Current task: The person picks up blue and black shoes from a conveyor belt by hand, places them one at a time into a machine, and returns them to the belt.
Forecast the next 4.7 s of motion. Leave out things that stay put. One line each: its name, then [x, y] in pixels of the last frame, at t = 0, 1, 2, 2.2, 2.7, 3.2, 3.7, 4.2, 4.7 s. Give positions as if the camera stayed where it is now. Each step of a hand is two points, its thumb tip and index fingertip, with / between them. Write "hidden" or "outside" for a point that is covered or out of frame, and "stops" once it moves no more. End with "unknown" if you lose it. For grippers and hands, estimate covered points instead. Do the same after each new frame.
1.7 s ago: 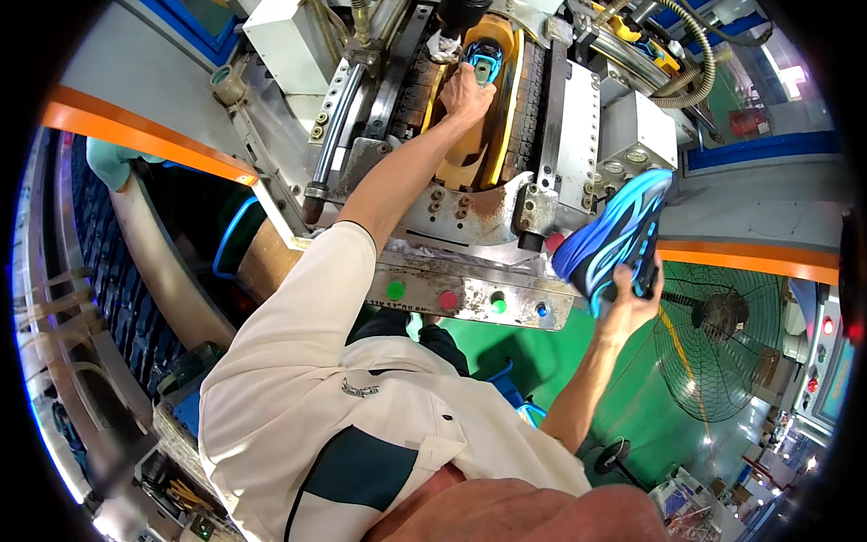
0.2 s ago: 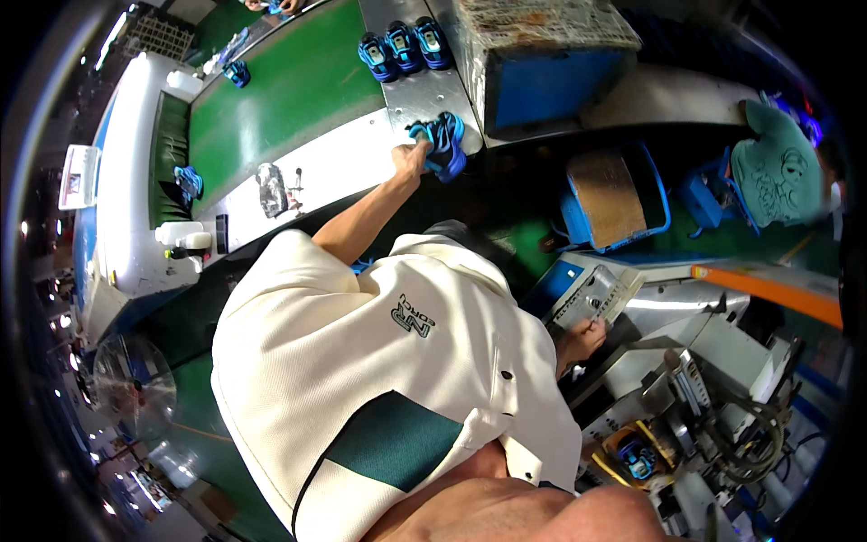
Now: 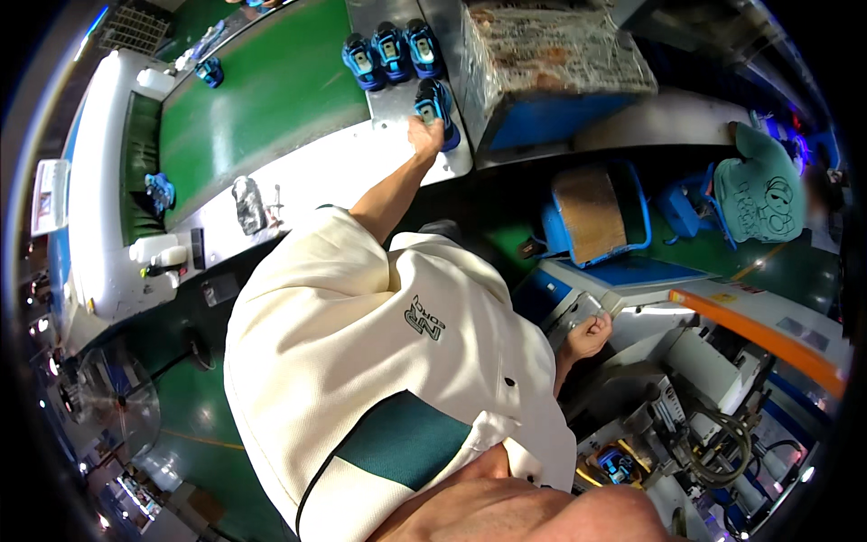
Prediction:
blue and black shoe: [618, 466] [618, 466] [618, 466] [618, 466] [618, 466] [619, 475] [626, 466] [644, 319] [485, 272]
blue and black shoe: hidden hidden hidden hidden [603, 479] [521, 517] [609, 506] [625, 465] hidden
left hand: [441, 123]/[424, 122] [461, 133]/[454, 115] [451, 144]/[473, 136] [516, 165]/[563, 179] [586, 434]/[597, 425] [606, 470]/[619, 457] [631, 445]/[631, 437] [628, 303]/[629, 286] [463, 257]/[456, 249]

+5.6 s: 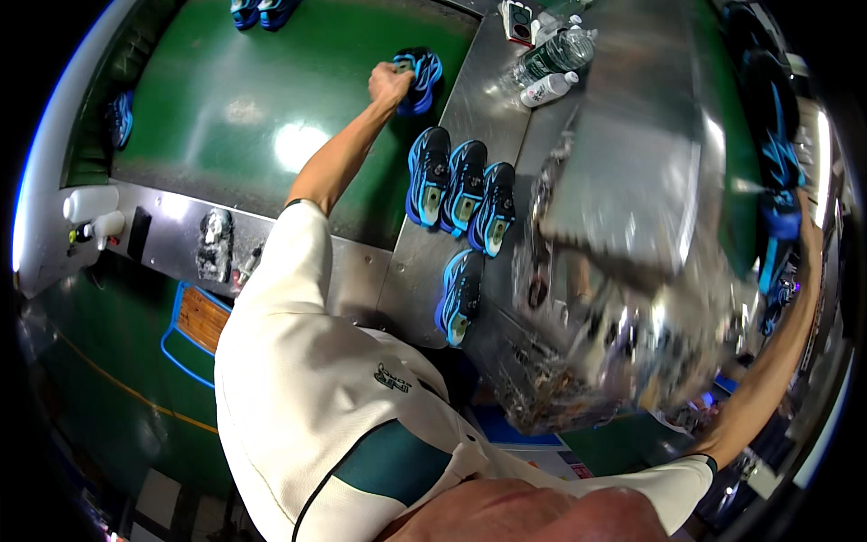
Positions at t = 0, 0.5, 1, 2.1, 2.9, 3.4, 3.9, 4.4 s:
blue and black shoe: [459, 295] [459, 295] [459, 295] [459, 295] [459, 295] [459, 295] [459, 295] [464, 275]
blue and black shoe: [416, 79] [454, 55] stops
blue and black shoe: hidden hidden hidden outside [475, 526] [430, 438] [390, 319] [342, 249]
blue and black shoe: [775, 156] [785, 212] [778, 383] outside [435, 523] [440, 533] stops
left hand: [409, 76]/[395, 70] [445, 102]/[438, 78] [499, 394]/[507, 388] outside/[426, 539] [485, 515]/[487, 507] [415, 423]/[411, 412] [372, 305]/[365, 301] [320, 250]/[315, 247]
right hand: [799, 195]/[798, 210] [796, 208]/[789, 210] [812, 372]/[831, 361] outside [442, 532]/[434, 536] [453, 513]/[456, 512] [460, 473]/[465, 472] [446, 311]/[482, 296]

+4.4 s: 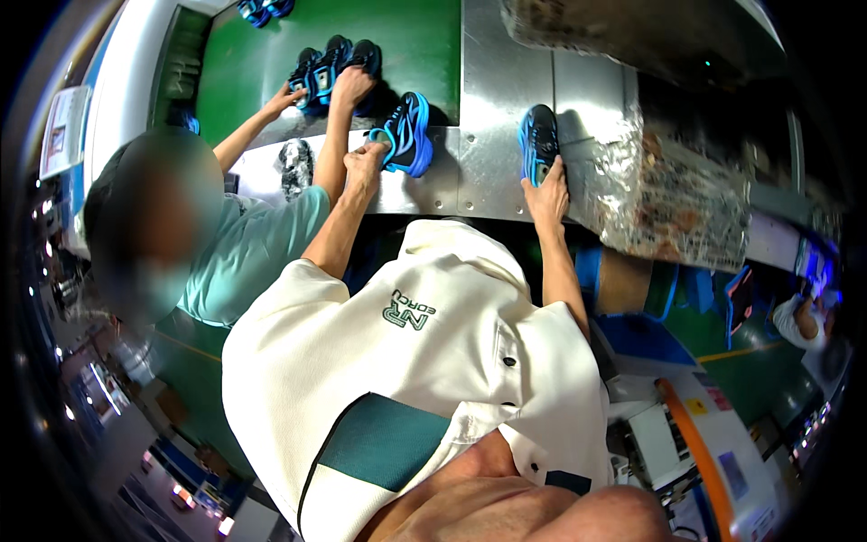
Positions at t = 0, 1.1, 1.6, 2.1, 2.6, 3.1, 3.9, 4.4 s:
blue and black shoe: [539, 144] [394, 86] stops
blue and black shoe: [405, 134] [363, 91] [353, 84] stops
blue and black shoe: [557, 484] [557, 484] [557, 484] [557, 484] [557, 484] [557, 484] [561, 485] [618, 388]
blue and black shoe: hidden hidden hidden hidden [677, 493] [526, 498] [537, 497] [558, 467]
left hand: [388, 144]/[385, 146] [350, 93]/[338, 95] unknown
right hand: [529, 181]/[562, 158] [476, 188]/[478, 168] [694, 229]/[712, 221] [683, 218]/[691, 216] [635, 507]/[709, 484] [507, 497]/[513, 508] [540, 512]/[533, 513] [574, 480]/[566, 487]

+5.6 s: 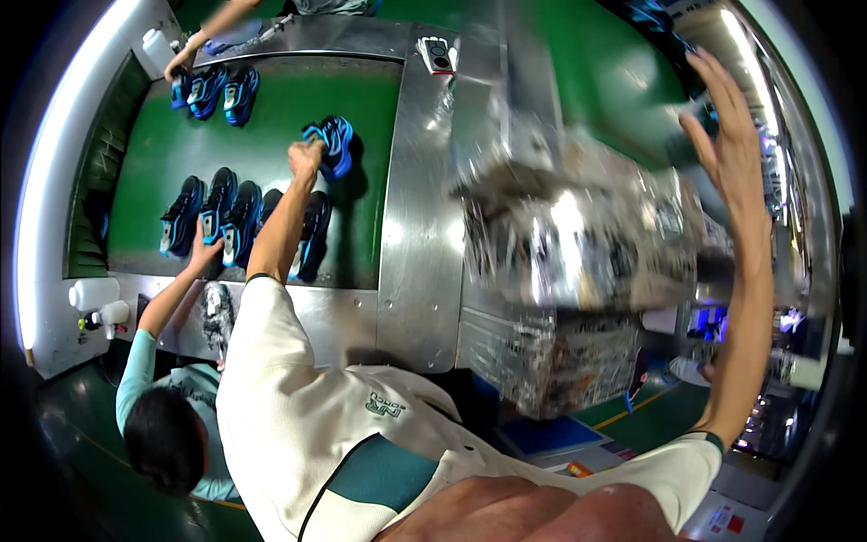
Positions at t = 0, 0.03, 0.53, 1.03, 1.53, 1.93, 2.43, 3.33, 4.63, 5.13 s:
blue and black shoe: [332, 146] [331, 137] [308, 113] stops
blue and black shoe: hidden hidden hidden hidden hidden outside outside outside [327, 235] [323, 225]
blue and black shoe: [650, 19] [650, 19] outside [726, 120] [572, 538] outside outside outside hidden hidden
left hand: [322, 145]/[308, 146] [321, 137]/[306, 137] [334, 159]/[313, 141] [447, 353]/[453, 346] [581, 511]/[572, 521] outside outside [556, 521]/[559, 511] [321, 241]/[305, 236] [321, 248]/[305, 244]
right hand: [695, 106]/[696, 54] [679, 80]/[676, 27] outside [772, 172]/[775, 162] [623, 530]/[629, 518] outside outside outside [634, 442]/[638, 438] [688, 87]/[682, 59]

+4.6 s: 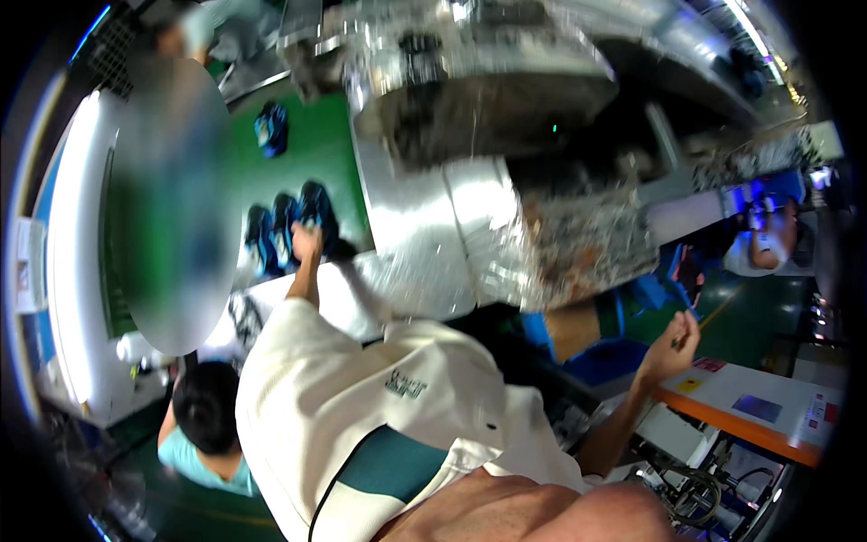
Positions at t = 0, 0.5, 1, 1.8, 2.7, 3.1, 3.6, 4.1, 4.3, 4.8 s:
blue and black shoe: hidden hidden hidden outside [601, 529] [629, 527] [619, 462] [482, 376] [406, 285] [299, 131]
blue and black shoe: hidden outside outside [610, 508] outside [593, 525] [609, 522] hidden hidden hidden
left hand: [317, 225]/[303, 227] [317, 231]/[304, 233] [410, 258]/[412, 255] [588, 500]/[608, 480] [588, 524]/[596, 515] [618, 490]/[616, 483] [578, 426]/[578, 417] [445, 350]/[440, 348] [383, 273]/[379, 276] [295, 138]/[288, 145]
right hand: [680, 317]/[684, 312] outside unknown

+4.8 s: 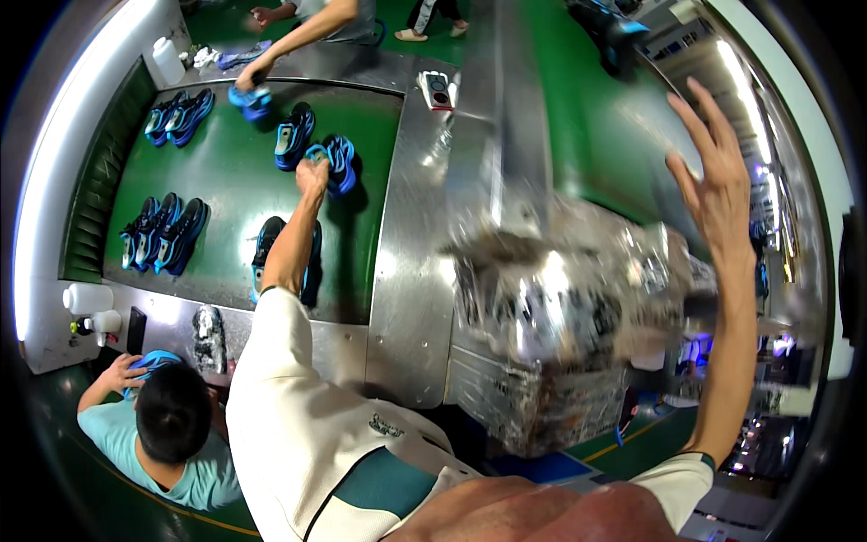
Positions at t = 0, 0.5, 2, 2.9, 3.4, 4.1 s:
blue and black shoe: [336, 163] [318, 141] stops
blue and black shoe: hidden hidden outside outside outside [391, 415]
blue and black shoe: [607, 30] [634, 47] outside outside outside hidden
left hand: [326, 164]/[314, 166] [350, 208]/[327, 187] outside outside outside/[545, 537] [366, 382]/[359, 384]
right hand: [681, 153]/[678, 102] [665, 78]/[682, 67] outside outside outside [480, 523]/[483, 521]

